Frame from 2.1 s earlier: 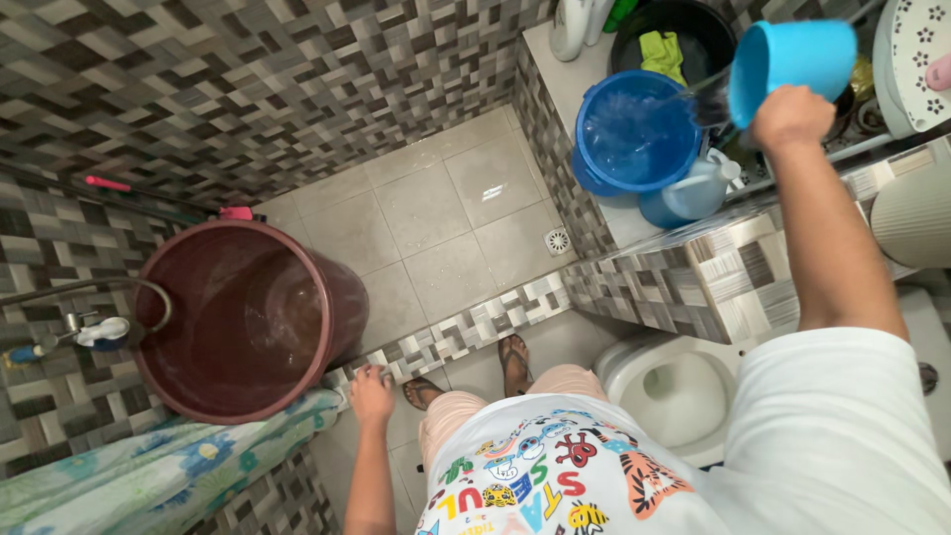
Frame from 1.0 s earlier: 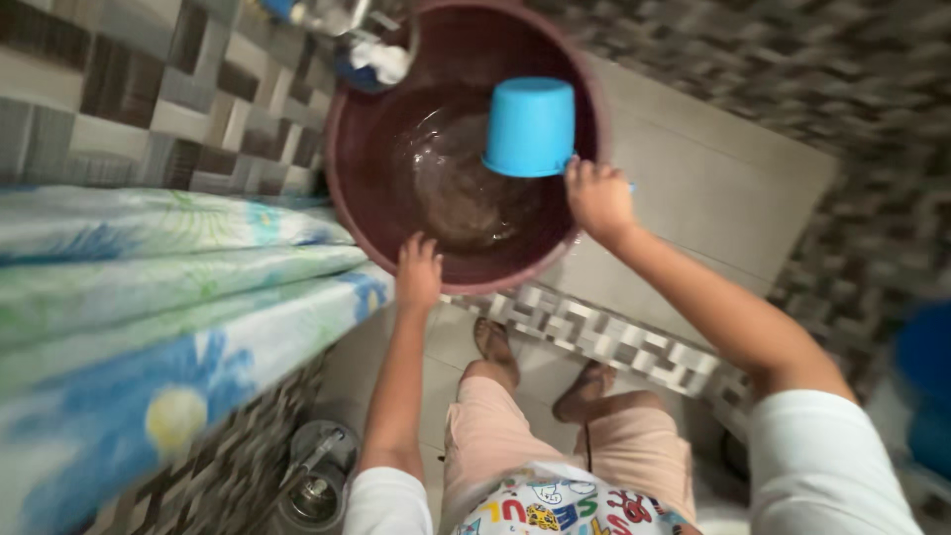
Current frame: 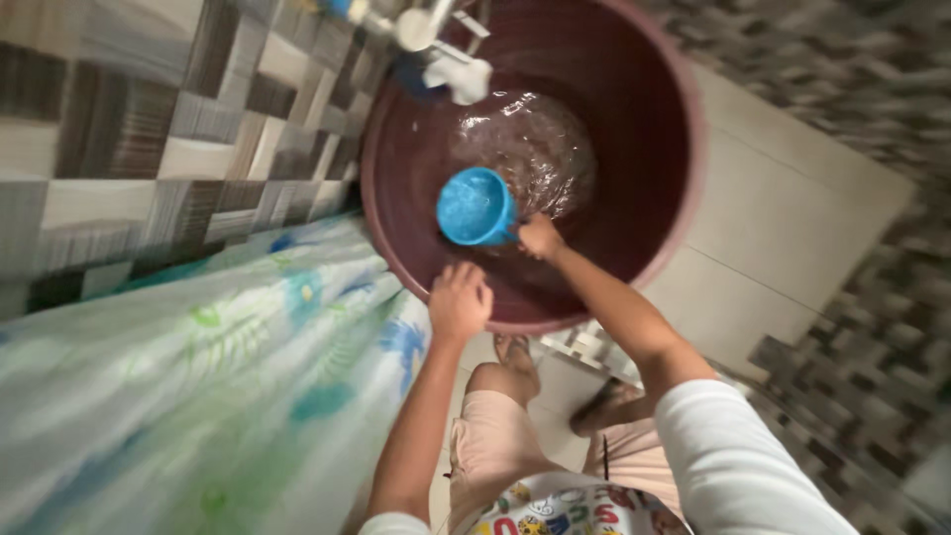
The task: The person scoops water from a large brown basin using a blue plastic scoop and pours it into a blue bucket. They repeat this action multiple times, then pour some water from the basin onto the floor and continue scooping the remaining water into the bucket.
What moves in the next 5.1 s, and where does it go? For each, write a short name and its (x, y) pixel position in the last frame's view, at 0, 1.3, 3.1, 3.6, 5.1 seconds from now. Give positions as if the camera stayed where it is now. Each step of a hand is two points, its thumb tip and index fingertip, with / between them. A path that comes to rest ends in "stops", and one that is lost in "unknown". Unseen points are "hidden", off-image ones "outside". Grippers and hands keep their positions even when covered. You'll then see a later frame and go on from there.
light blue plastic scoop: (475, 207) outside outside stops
large brown basin: (530, 156) (530, 156) (530, 156) (530, 156) (550, 137)
left hand: (484, 286)/(480, 279) (552, 330)/(557, 313) (479, 305)/(457, 293) (494, 301)/(485, 296) (554, 256)/(555, 258)
right hand: (510, 226)/(516, 239) outside (685, 289)/(669, 277) (591, 240)/(587, 238) (667, 180)/(663, 211)

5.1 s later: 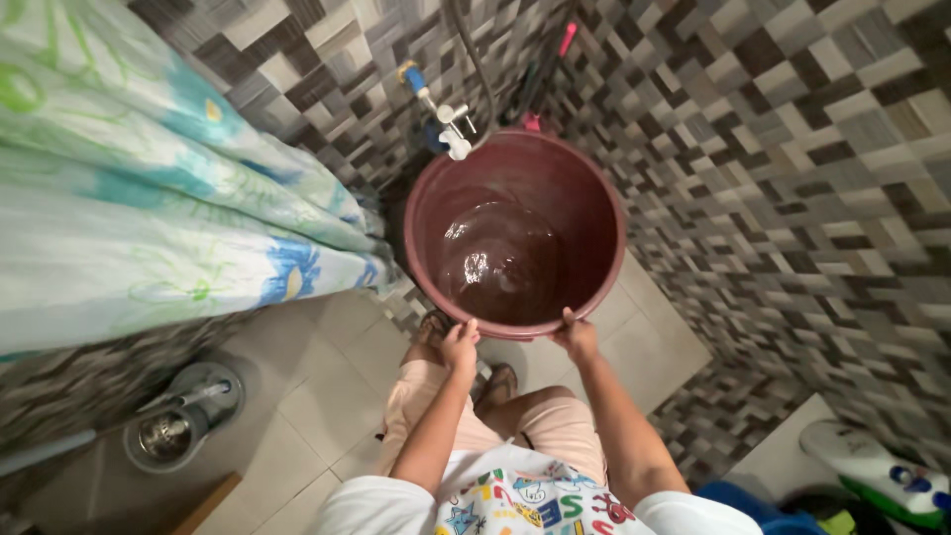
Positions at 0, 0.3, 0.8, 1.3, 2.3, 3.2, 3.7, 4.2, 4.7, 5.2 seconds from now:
large brown basin: (514, 235) (527, 251) (548, 286) (556, 315) (562, 311) (650, 421) (673, 426) stops
floral shower curtain: (156, 208) (156, 208) (156, 208) (156, 208) (156, 208) (156, 208) (156, 208) (284, 202) (44, 252) (47, 235)
left hand: (474, 316)/(473, 320) (504, 339)/(503, 347) (535, 385)/(534, 395) (521, 407)/(520, 418) (456, 364)/(438, 334) (547, 356)/(552, 329) (570, 358)/(574, 332) (340, 185)/(350, 152) (240, 286)/(224, 270) (281, 263)/(272, 267)
right hand: (566, 304)/(556, 325) (588, 311)/(580, 326) (611, 349)/(602, 357) (604, 389)/(600, 397) (610, 388)/(625, 388) (598, 518)/(602, 522) (618, 520)/(615, 524) (594, 517)/(591, 525) (572, 423)/(571, 424) (561, 446)/(558, 446)

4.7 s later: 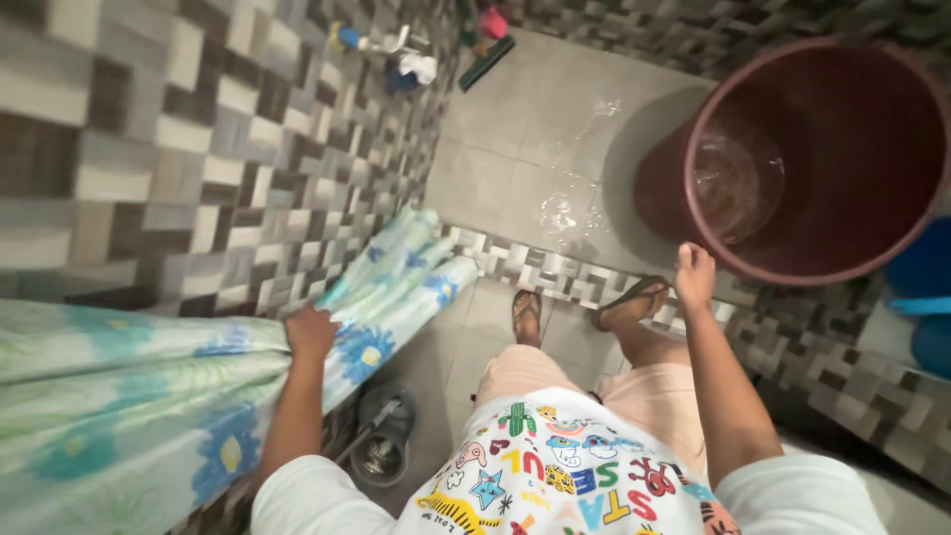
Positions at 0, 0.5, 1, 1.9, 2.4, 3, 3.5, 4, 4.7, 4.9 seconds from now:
light blue plastic scoop: (924, 306) (924, 306) (924, 306) outside outside (747, 229) (698, 164) (785, 126) (533, 178) (513, 195)
large brown basin: (802, 160) (802, 160) (802, 160) (802, 160) (804, 178) (818, 184) (803, 188) (788, 189) stops
floral shower curtain: (201, 386) (197, 373) (314, 317) (335, 256) (335, 256) (335, 256) (335, 256) (335, 256) (281, 373) (278, 385)
left hand: (341, 321)/(323, 318) (352, 286)/(350, 293) (362, 279)/(361, 275) (642, 246)/(619, 178) (677, 260)/(656, 175) (699, 262)/(672, 174) (696, 256)/(673, 169) (627, 198)/(620, 163) (366, 300)/(346, 276) (352, 318)/(337, 299)
right hand: (684, 240)/(687, 240) (685, 268)/(686, 269) (795, 331)/(789, 333) (879, 311)/(880, 317) (938, 286)/outside (710, 238)/(715, 238) (703, 203)/(695, 209) (786, 197)/(778, 192) (570, 211)/(565, 211) (545, 219)/(542, 222)

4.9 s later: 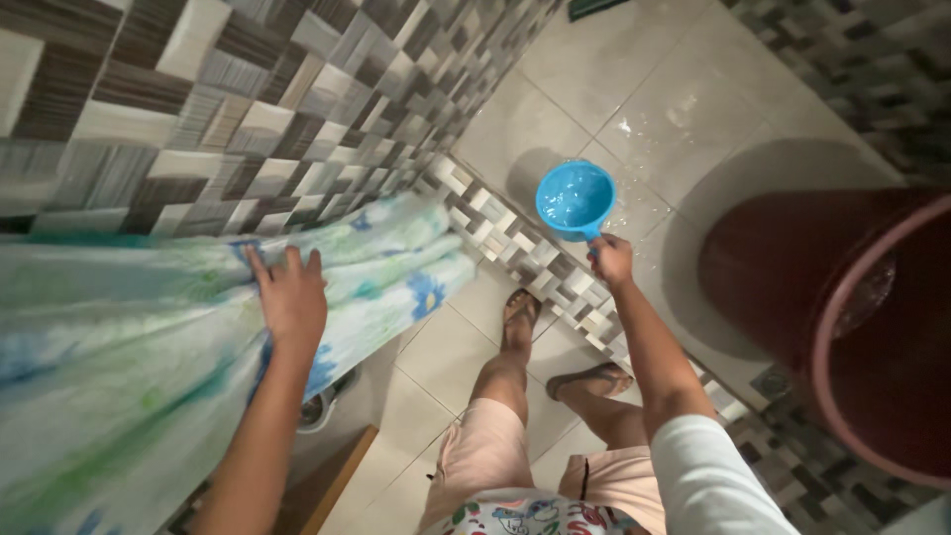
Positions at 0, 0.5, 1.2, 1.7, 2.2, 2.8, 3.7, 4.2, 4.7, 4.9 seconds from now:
light blue plastic scoop: (575, 201) (560, 194) (608, 159) (759, 167) (949, 297) (837, 398) (887, 515) outside (871, 420) (850, 398)
floral shower curtain: (193, 349) (178, 356) (201, 332) (223, 281) (244, 208) stops
left hand: (321, 281)/(311, 250) (333, 278)/(326, 246) (368, 272)/(362, 242) (382, 257)/(376, 225) (439, 286)/(425, 249) (404, 419)/(400, 381) unknown
right hand: (595, 241)/(589, 241) (572, 215)/(569, 226) (583, 188)/(586, 193) (694, 215)/(717, 194) (812, 332)/(851, 317) (827, 400)/(816, 395) (857, 524)/(858, 511) outside (815, 445)/(828, 441) (789, 414)/(803, 415)

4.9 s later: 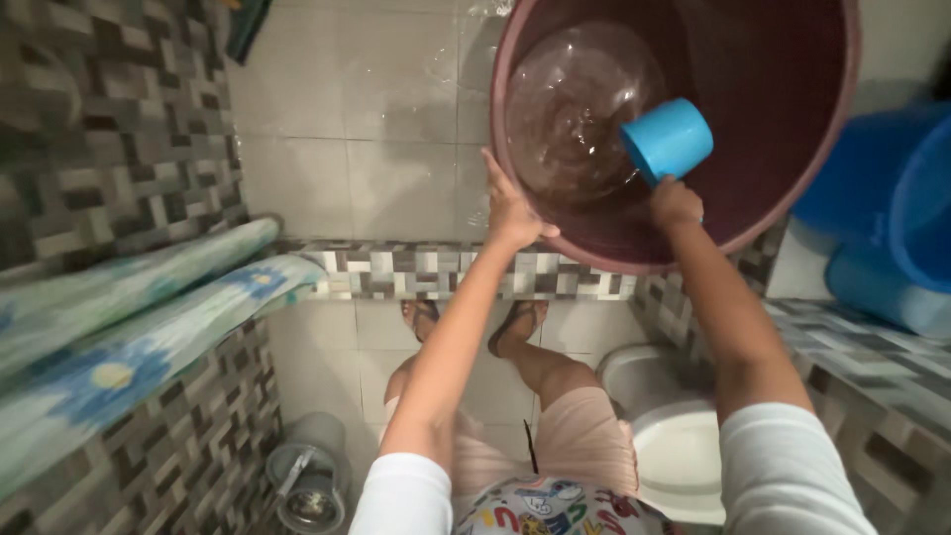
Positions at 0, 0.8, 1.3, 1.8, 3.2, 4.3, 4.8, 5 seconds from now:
light blue plastic scoop: (667, 141) (551, 141) (615, 64) (444, 187) (415, 170) (380, 221) (421, 187) (505, 180)
large brown basin: (672, 111) (671, 107) (642, 105) (600, 184) stops
left hand: (560, 228)/(481, 152) (567, 245)/(491, 165) (575, 223)/(505, 149) (431, 367)/(423, 341) (393, 403)/(393, 379) (385, 416)/(391, 388) (368, 388)/(363, 369) (372, 393)/(367, 375)
right hand: (655, 192)/(668, 184) (559, 161)/(558, 165) (626, 154)/(629, 143) (484, 262)/(487, 246) (416, 223)/(419, 219) (411, 264)/(400, 258) (433, 282)/(439, 246) (492, 280)/(505, 247)

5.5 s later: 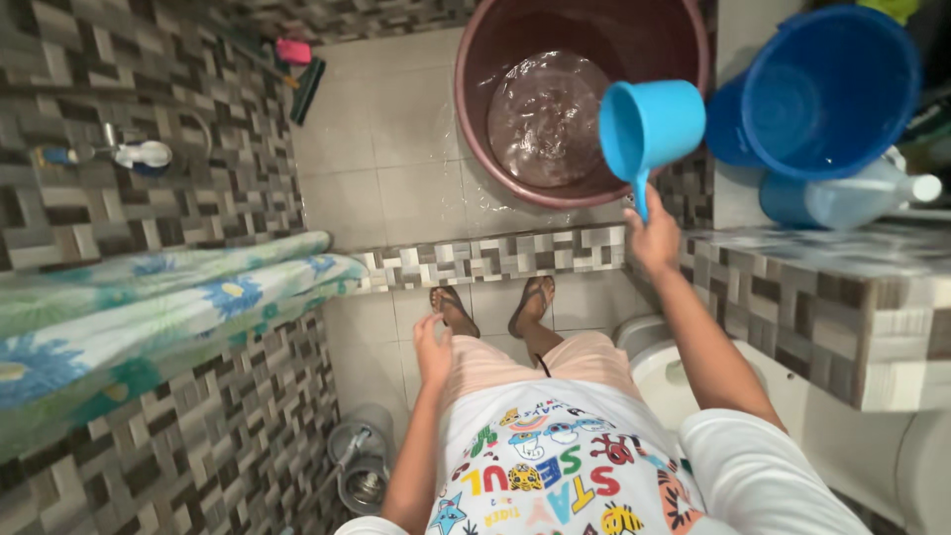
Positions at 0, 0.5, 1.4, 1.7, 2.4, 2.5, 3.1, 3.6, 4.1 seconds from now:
light blue plastic scoop: (651, 129) (645, 138) (586, 144) (534, 139) (513, 103) (510, 102) (527, 108) (522, 132) (498, 157)
large brown basin: (576, 89) (576, 89) (573, 87) (551, 82) (520, 64) (525, 68) (552, 68) (556, 70) (562, 81)
left hand: (447, 331)/(441, 317) (515, 233)/(474, 202) (462, 189)/(445, 172) (409, 152)/(400, 140) (358, 100)/(351, 80) (366, 100)/(357, 75) (412, 70)/(396, 49) (419, 89)/(402, 72) (426, 101)/(408, 91)
right hand: (626, 214)/(642, 184) (623, 223)/(638, 195) (572, 229)/(579, 202) (513, 223)/(528, 195) (533, 190)/(530, 163) (533, 188)/(532, 164) (545, 189)/(548, 164) (547, 204)/(547, 182) (542, 222)/(532, 195)

